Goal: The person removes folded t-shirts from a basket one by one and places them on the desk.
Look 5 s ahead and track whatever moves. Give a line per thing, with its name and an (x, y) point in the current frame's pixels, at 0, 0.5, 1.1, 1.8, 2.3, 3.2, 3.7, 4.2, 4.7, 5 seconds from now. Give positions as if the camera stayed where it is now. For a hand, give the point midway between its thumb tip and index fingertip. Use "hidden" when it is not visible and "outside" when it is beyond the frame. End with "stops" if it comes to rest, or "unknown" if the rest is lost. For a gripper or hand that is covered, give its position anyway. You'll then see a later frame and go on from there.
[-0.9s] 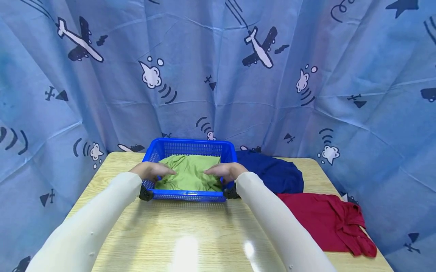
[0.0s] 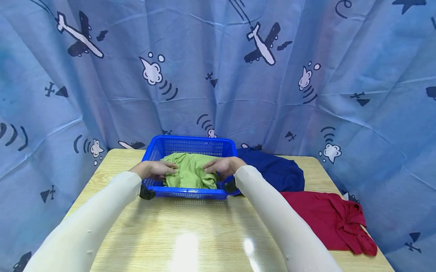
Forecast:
light green folded t-shirt: (190, 171) (191, 170) (189, 164) (190, 160) (192, 157) (208, 157) (227, 158) (247, 163) (263, 172) (275, 177)
left hand: (184, 170) (185, 169) (180, 156) (177, 148) (177, 146) (190, 146) (206, 146) (224, 150) (239, 160) (250, 166)
right hand: (211, 170) (212, 163) (215, 152) (222, 148) (227, 144) (246, 143) (266, 144) (286, 150) (303, 160) (315, 166)

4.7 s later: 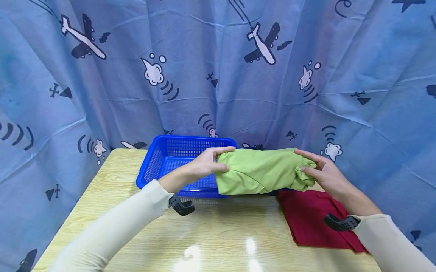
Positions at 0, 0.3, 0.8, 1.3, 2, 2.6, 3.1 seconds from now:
light green folded t-shirt: (264, 171) (276, 176) (295, 186) (293, 201) (275, 219) (272, 221) (271, 222)
left hand: (239, 158) (251, 165) (270, 176) (268, 192) (248, 211) (245, 213) (244, 214)
right hand: (303, 159) (316, 164) (335, 175) (329, 189) (310, 210) (306, 216) (306, 216)

